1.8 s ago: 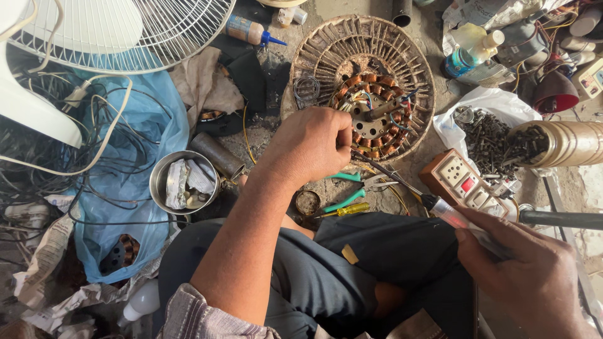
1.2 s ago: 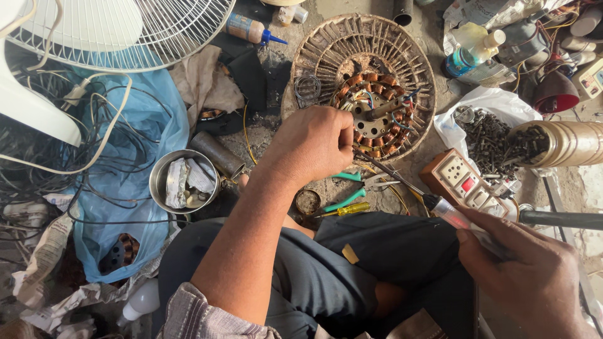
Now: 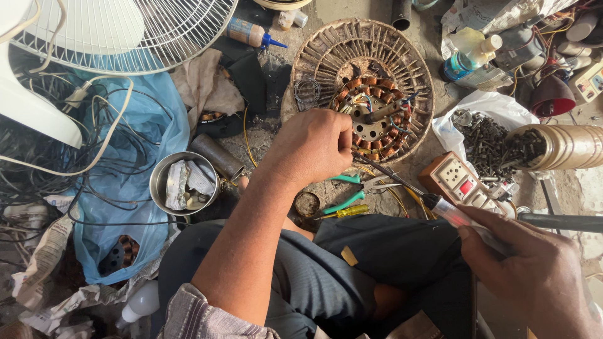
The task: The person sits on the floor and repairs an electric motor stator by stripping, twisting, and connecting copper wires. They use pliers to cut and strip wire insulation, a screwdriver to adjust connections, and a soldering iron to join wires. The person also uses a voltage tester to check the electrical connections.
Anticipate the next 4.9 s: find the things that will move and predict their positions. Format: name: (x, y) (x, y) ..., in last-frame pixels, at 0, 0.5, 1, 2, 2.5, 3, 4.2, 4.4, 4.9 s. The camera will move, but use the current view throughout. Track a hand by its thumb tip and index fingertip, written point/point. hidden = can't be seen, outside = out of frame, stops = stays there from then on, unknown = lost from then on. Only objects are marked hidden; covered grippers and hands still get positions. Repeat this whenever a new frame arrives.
soldering iron: (442, 207) (450, 208) (443, 208) (455, 209) (458, 207) (456, 214) (468, 220) (460, 217) (453, 213)
yellow tester screwdriver: (346, 212) (346, 212) (346, 212) (346, 212) (346, 212) (346, 212) (310, 192) (297, 177) (311, 192)
copper-wound motor stator: (372, 119) (372, 119) (372, 119) (374, 122) (369, 122) (360, 121) stops
left hand: (341, 149)/(341, 151) (342, 148)/(342, 151) (341, 149)/(342, 152) (345, 153)/(349, 149) (333, 154)/(322, 140) (333, 145)/(325, 152) (312, 198)/(305, 184) (285, 193)/(271, 187) (309, 208)/(303, 195)
right hand: (467, 237)/(471, 210) (475, 238)/(481, 209) (468, 237)/(472, 211) (478, 238)/(484, 214) (482, 235)/(491, 212) (482, 244)/(490, 221) (493, 248)/(504, 223) (479, 245)/(489, 222) (475, 242)/(480, 221)

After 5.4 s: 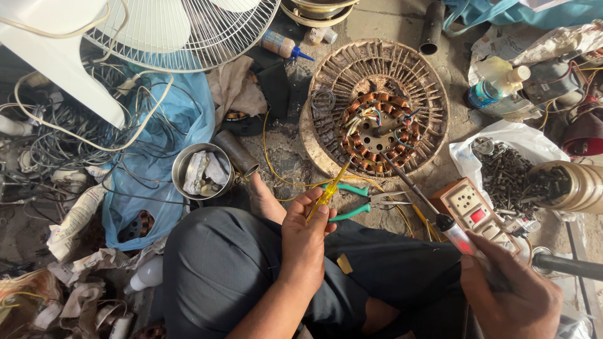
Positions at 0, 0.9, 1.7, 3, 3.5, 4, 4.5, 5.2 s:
soldering iron: (451, 229) (454, 226) (461, 235) (442, 227) (451, 210) (455, 188) stops
yellow tester screwdriver: (329, 191) (323, 154) (364, 163) (326, 170) (326, 181) stops
left hand: (325, 205)/(322, 193) (322, 163)/(323, 145) (354, 155)/(367, 158) (321, 183)/(317, 170) (325, 195)/(321, 176) (324, 195)/(321, 176) (325, 195)/(320, 179) (325, 194)/(319, 181)
right hand: (470, 260)/(481, 237) (471, 258)/(485, 237) (476, 268)/(489, 246) (459, 257)/(471, 235) (469, 240)/(481, 218) (482, 206)/(482, 186) (480, 203)/(482, 184) (480, 199)/(481, 180)

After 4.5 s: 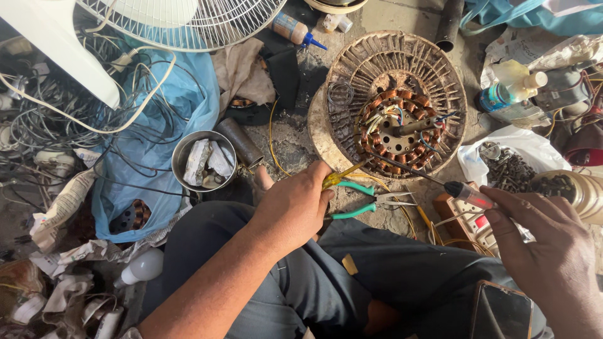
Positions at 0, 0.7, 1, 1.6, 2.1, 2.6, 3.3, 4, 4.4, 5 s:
soldering iron: (464, 192) (464, 192) (470, 189) (465, 190) (463, 191) (436, 160) (402, 158) stops
right hand: (489, 210)/(492, 190) (489, 205)/(491, 186) (494, 206)/(496, 187) (488, 204)/(490, 183) (490, 205)/(492, 184) (462, 194)/(472, 169) (429, 185)/(434, 157) (429, 181)/(437, 155) stops

